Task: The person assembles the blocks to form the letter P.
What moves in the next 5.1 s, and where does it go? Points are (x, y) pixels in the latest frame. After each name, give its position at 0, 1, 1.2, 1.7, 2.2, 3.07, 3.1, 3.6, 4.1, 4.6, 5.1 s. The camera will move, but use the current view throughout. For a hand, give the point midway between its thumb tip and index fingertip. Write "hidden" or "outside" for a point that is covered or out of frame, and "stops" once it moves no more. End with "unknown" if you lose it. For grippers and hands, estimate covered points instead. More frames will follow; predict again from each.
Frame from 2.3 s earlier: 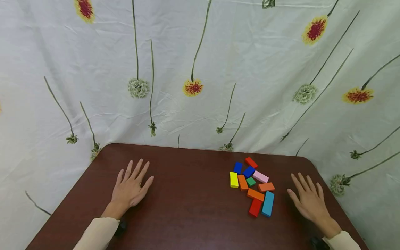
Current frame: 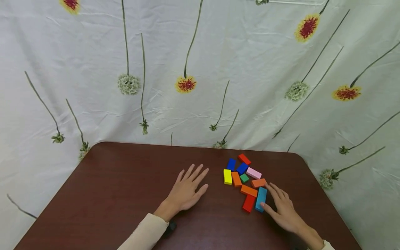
red block: (249, 203) (249, 203) (249, 204) (246, 210) (243, 213) (198, 221) (196, 223) (185, 238) (182, 240) stops
left hand: (200, 177) (242, 200) (245, 205) (241, 211) (238, 215) (193, 223) (192, 224) (179, 241) (175, 239) (174, 241) (174, 242)
right hand: (254, 192) (252, 196) (252, 196) (252, 197) (253, 197) (251, 199) (251, 199) (251, 200) (251, 200) (255, 203) (251, 197)

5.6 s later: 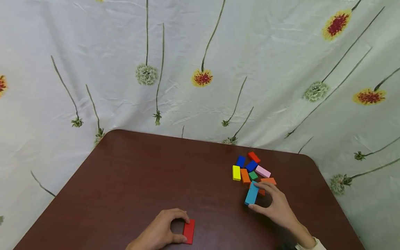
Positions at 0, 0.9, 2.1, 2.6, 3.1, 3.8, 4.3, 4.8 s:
light blue block: (252, 194) (214, 198) (194, 204) stops
left hand: (182, 231) (183, 231) (184, 230) (184, 230) (184, 230) (185, 229) (186, 222) (186, 219)
right hand: (243, 193) (205, 198) (185, 204) (184, 203) (183, 203) (186, 201) (212, 181) (226, 173)

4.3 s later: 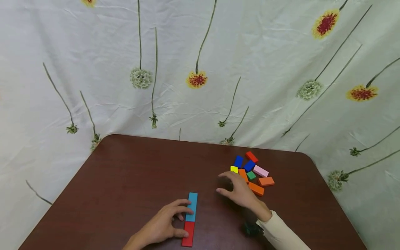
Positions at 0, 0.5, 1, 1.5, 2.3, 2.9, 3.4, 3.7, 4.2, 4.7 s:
yellow block: (234, 170) (234, 173) (234, 175) (233, 174) (220, 172) (208, 175) (198, 180) (196, 183) stops
right hand: (210, 183) (224, 174) (225, 176) (225, 175) (212, 174) (200, 176) (190, 181) (188, 184) stops

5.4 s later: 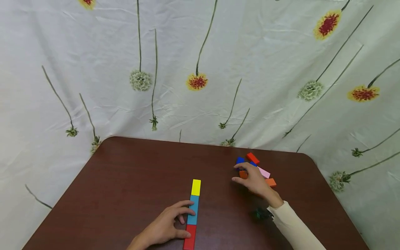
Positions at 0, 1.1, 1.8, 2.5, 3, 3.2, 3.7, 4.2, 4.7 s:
orange block: (244, 176) (241, 178) (218, 173) (203, 171) (198, 173) stops
right hand: (225, 173) (231, 178) (208, 172) (193, 171) (188, 172) stops

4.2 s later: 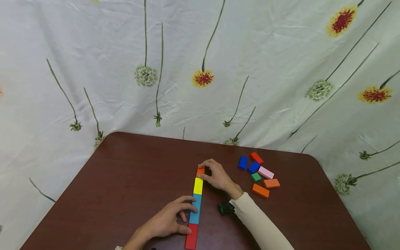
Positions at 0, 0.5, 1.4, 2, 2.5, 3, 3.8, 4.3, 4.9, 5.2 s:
dark blue block: (242, 162) (242, 162) (243, 162) (243, 164) (233, 163) (216, 160) (203, 159) stops
right hand: (191, 172) (192, 170) (230, 162) (233, 163) (224, 162) (207, 159) (193, 158) stops

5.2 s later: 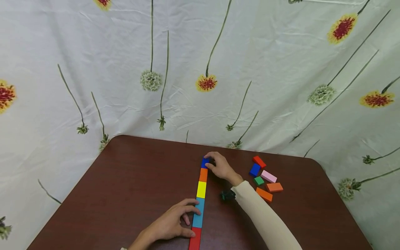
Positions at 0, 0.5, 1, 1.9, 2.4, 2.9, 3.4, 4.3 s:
red block: (259, 162) (259, 162) (258, 160) (259, 159) (243, 158) (226, 162) (217, 163) (217, 163)
right hand: (198, 160) (226, 156) (247, 159) (250, 158) (235, 157) (218, 162) (210, 162) (212, 163)

